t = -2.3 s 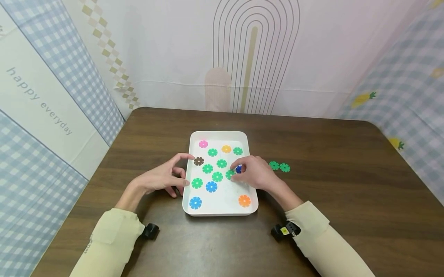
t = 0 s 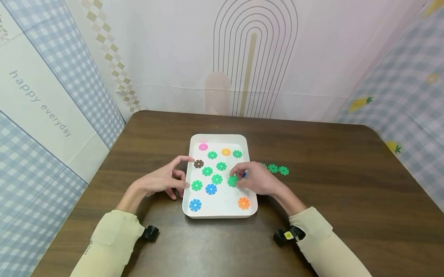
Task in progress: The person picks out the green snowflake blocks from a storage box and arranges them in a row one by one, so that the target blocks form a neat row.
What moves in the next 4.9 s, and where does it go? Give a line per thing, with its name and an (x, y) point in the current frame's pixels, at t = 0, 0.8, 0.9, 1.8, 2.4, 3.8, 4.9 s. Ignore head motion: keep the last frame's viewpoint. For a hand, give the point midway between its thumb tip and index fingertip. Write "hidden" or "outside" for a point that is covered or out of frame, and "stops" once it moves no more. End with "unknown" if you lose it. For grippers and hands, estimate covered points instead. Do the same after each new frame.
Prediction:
green snowflake block: (232, 182) (232, 181) (232, 181) (237, 173) (254, 168) (296, 168) (295, 170)
right hand: (235, 181) (234, 180) (235, 180) (241, 172) (258, 166) (300, 167) (299, 169)

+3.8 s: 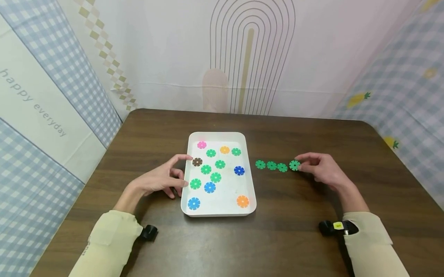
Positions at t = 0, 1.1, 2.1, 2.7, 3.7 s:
right hand: (299, 164) (298, 166) (297, 166) (289, 157) (225, 170)

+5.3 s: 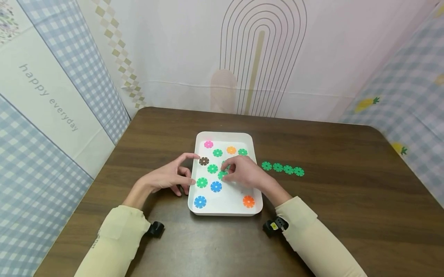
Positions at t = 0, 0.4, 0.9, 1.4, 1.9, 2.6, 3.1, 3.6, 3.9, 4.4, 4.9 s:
green snowflake block: (222, 175) (223, 174) (224, 174) (223, 174) (222, 175) (222, 168) (233, 165) (249, 165) (253, 167) (267, 166) (279, 165)
right hand: (223, 176) (224, 175) (225, 175) (224, 175) (223, 176) (225, 168) (235, 164) (252, 165) (255, 166) (269, 166) (281, 165)

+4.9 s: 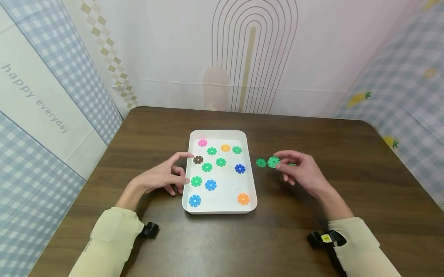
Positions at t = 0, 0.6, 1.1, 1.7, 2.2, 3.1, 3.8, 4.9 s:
green snowflake block: (273, 162) (287, 159) (297, 160) (304, 164) (306, 166) (305, 167) (304, 163) (304, 163)
right hand: (275, 162) (289, 159) (299, 160) (306, 163) (309, 165) (307, 166) (307, 163) (217, 168)

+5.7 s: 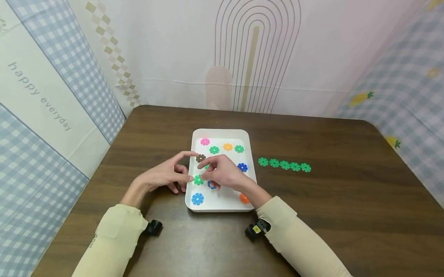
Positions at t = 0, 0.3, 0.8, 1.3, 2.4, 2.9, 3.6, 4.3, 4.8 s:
green snowflake block: (198, 180) (198, 180) (199, 180) (198, 181) (197, 181) (200, 178) (202, 172) (228, 160) (251, 162)
right hand: (201, 174) (201, 175) (201, 178) (201, 180) (199, 181) (200, 176) (204, 170) (230, 159) (253, 162)

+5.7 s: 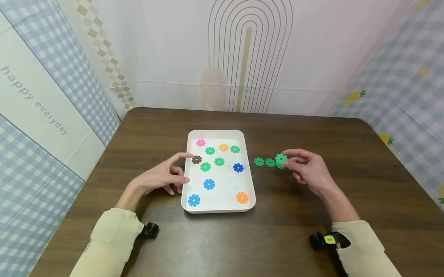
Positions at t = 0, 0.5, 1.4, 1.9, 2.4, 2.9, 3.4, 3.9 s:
green snowflake block: (281, 160) (303, 155) (313, 162) (313, 165) stops
right hand: (283, 158) (306, 155) (316, 161) (316, 164) (316, 165) (317, 157) (290, 141) (246, 148)

